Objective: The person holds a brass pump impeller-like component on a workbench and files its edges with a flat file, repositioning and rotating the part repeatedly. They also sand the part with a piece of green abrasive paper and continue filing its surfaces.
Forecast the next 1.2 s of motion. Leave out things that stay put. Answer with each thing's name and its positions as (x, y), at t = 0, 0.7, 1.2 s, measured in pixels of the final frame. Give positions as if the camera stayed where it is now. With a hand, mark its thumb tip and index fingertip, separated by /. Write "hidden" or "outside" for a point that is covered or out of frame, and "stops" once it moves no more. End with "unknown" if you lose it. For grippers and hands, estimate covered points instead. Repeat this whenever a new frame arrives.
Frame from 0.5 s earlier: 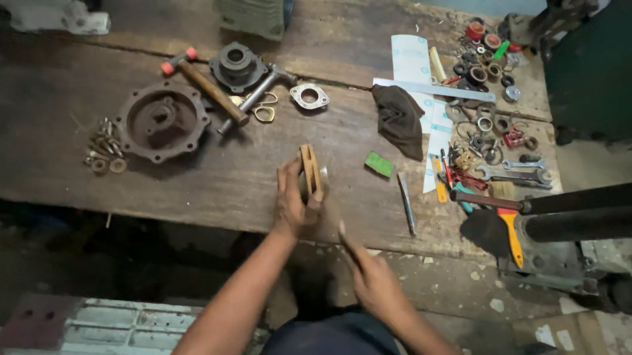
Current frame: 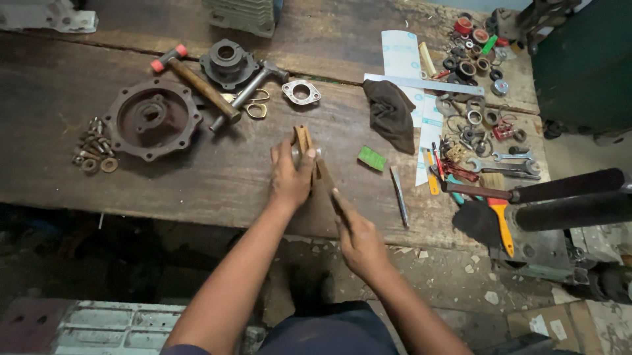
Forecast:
flat metal file: (328, 184) (319, 163) (320, 155)
right hand: (342, 226)/(339, 198) (326, 200)/(322, 171) (327, 185)/(323, 163)

